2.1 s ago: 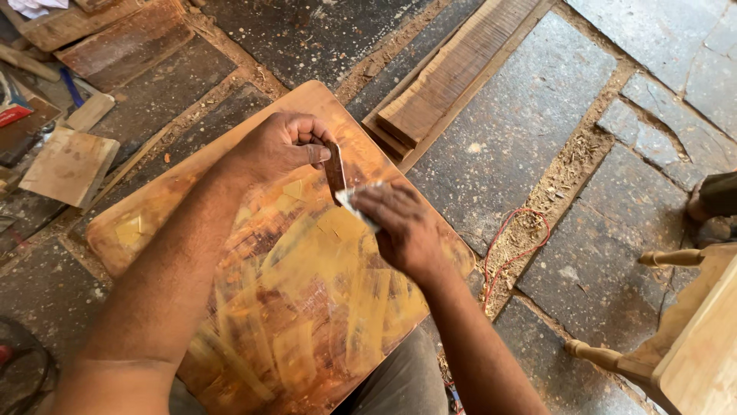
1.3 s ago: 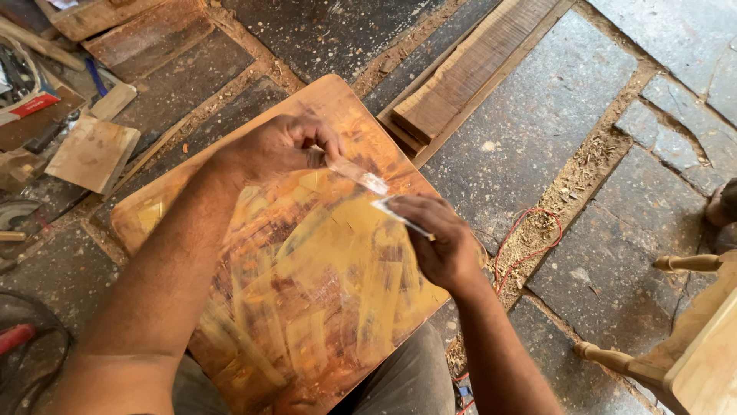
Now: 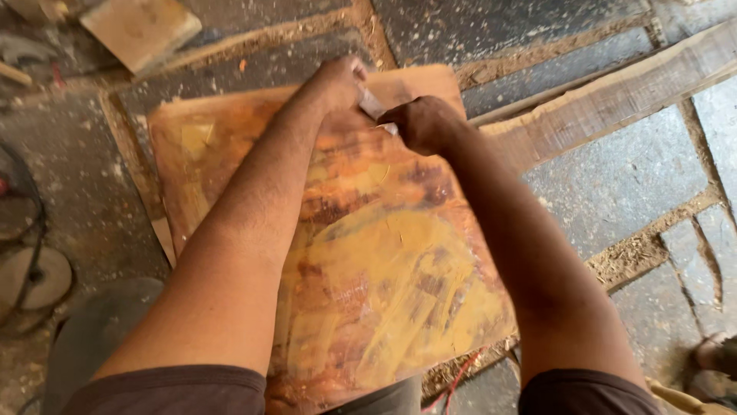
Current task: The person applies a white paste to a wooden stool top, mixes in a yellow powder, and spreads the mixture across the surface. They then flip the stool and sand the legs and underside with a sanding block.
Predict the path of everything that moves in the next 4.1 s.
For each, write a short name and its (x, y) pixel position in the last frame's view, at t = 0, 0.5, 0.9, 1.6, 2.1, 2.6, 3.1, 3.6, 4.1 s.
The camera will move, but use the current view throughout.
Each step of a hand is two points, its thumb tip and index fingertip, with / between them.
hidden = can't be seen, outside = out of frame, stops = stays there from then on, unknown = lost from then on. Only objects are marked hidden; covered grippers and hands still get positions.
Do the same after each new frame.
wide flat metal scraper: (389, 127) (436, 114) (437, 198) (442, 199) (430, 217) (449, 218) (445, 131) (439, 204) (473, 203)
narrow putty blade with white paste: (371, 104) (394, 86) (385, 91) (386, 94) (386, 103) (397, 102) (382, 103) hidden hidden
left hand: (363, 98)/(366, 82) (368, 84)/(368, 72) (364, 91)/(363, 81) (357, 84)/(356, 82) (355, 93)/(355, 95) (354, 97)/(354, 100) (355, 104)/(354, 107) unknown
right hand: (406, 121)/(381, 123) (441, 125)/(422, 121) (460, 198)/(441, 201) (469, 196)/(451, 185) (445, 202)/(427, 199) (468, 209)/(453, 225) (469, 138)/(444, 135) (462, 197)/(446, 217) (508, 203)/(477, 209)

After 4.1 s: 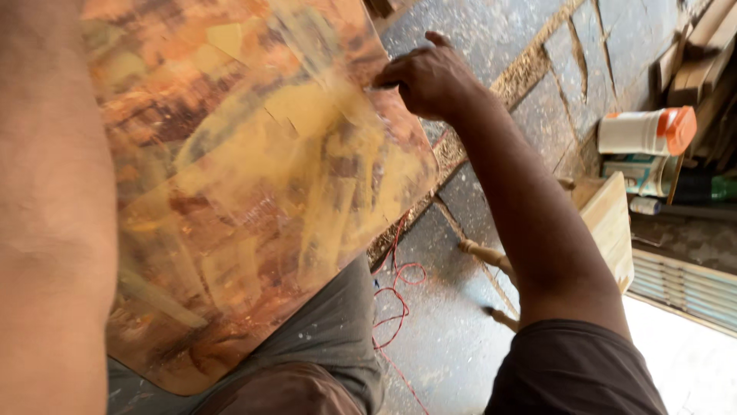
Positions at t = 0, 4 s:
wide flat metal scraper: (378, 85) (347, 283)
right hand: (417, 78)/(383, 92) (358, 290)/(351, 273)

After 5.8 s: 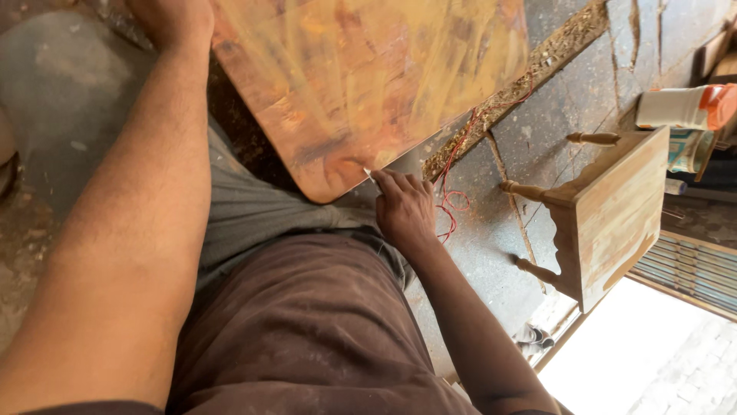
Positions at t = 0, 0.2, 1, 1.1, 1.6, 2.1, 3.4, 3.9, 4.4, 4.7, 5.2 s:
wooden stool with orange-stained top: hidden hidden (342, 26) (348, 17) (358, 4) outside outside outside outside outside outside
wide flat metal scraper: (371, 175) (368, 165) (376, 14) (384, 49) (392, 50) (377, 14) (443, 175) (494, 188) (544, 187) (552, 182) (542, 191)
right hand: (385, 188)/(376, 166) (396, 169)/(384, 149) (404, 36)/(388, 17) (403, 63)/(387, 47) (400, 70)/(389, 38) (389, 48)/(378, 26) (455, 171)/(454, 165) (504, 198)/(514, 186) (564, 200)/(561, 185) (568, 196)/(564, 187) (549, 198)/(543, 184)

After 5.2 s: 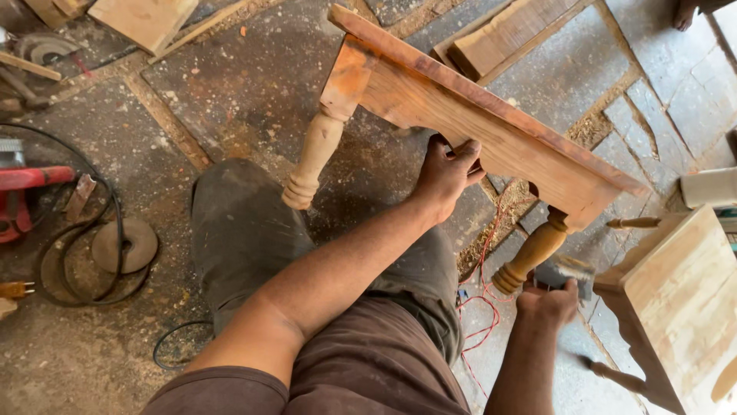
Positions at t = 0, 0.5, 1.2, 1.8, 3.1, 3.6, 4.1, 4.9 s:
wooden stool with orange-stained top: (466, 127) (492, 140) (493, 128) (498, 128) (479, 107) (492, 107) (485, 104) (481, 101)
wide flat metal scraper: (567, 277) (580, 267) (614, 254) (540, 208) (526, 117) (536, 165) (543, 113) (554, 118)
left hand: (474, 141)/(462, 142) (438, 166)/(431, 159) (365, 167)/(338, 140) (367, 172)/(342, 154) (366, 172)/(340, 155) (371, 163)/(345, 142) (370, 163)/(346, 139) (369, 160)/(345, 133)
right hand: (575, 283)/(567, 269) (590, 270)/(592, 264) (626, 264)/(644, 254) (589, 240)/(582, 209) (525, 138)/(526, 129) (567, 176)/(556, 158) (582, 126)/(564, 124) (561, 142)/(570, 115)

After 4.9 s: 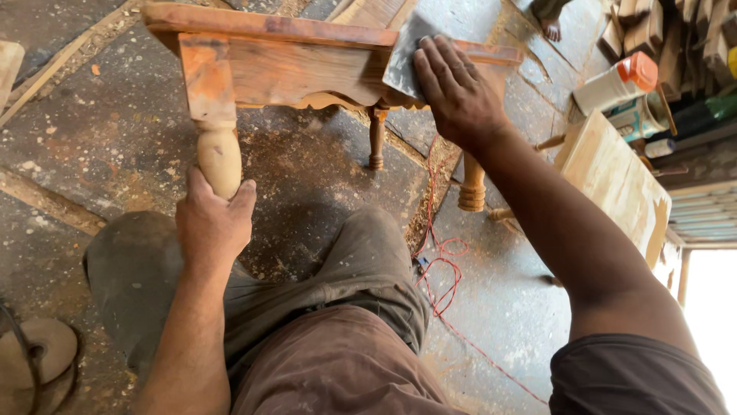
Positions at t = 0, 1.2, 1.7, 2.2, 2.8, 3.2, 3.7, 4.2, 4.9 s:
wooden stool with orange-stained top: (328, 75) (311, 50) (301, 38) (312, 27) (328, 38) (323, 43) (317, 62) (327, 51) (323, 49)
wide flat metal scraper: (412, 58) (438, 21) outside outside (382, 39) (365, 32) (377, 1) (383, 33) (372, 29)
left hand: (252, 182)/(214, 168) (245, 167)/(210, 156) (233, 163)/(197, 149) (239, 151)/(205, 144) (242, 164)/(213, 158) (239, 166)/(217, 161) (245, 178)/(219, 162) stops
right hand: (431, 78)/(424, 48) (441, 44)/outside (458, 16)/(450, 4) outside (417, 38)/(412, 40) (394, 26)/(394, 22) (381, 10)/(368, 11) (400, 21)/(385, 16) (393, 22)/(385, 21)

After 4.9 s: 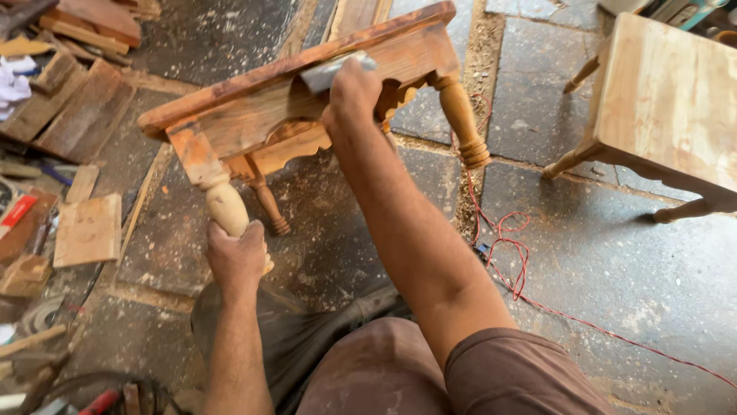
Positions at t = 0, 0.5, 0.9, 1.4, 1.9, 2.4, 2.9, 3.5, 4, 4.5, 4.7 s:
wooden stool with orange-stained top: (294, 104) (297, 107) (292, 106) (297, 104) (309, 106) (315, 106) (339, 108) (316, 129) (303, 133) (293, 134) (302, 127)
wide flat metal scraper: (334, 71) (362, 63) (400, 16) (374, 68) (351, 63) (353, 92) (298, 146) (228, 204) (231, 207) (202, 231) (202, 174)
left hand: (255, 223)/(236, 221) (255, 222)/(237, 222) (248, 227)/(229, 222) (252, 222)/(229, 218) (260, 226)/(242, 222) (268, 225)/(247, 220) (284, 229)/(267, 227) (295, 238)/(273, 235) (287, 240)/(273, 235) (284, 239)/(271, 236) (290, 241)/(275, 238)
right hand: (348, 60)/(344, 61) (379, 75)/(365, 68) (404, 43)/(380, 36) (381, 78)/(375, 64) (365, 57)/(356, 64) (372, 88)/(363, 87) (319, 140)/(304, 132) (257, 234)/(226, 221) (242, 224)/(221, 202) (228, 237)/(203, 222) (215, 211)/(183, 186)

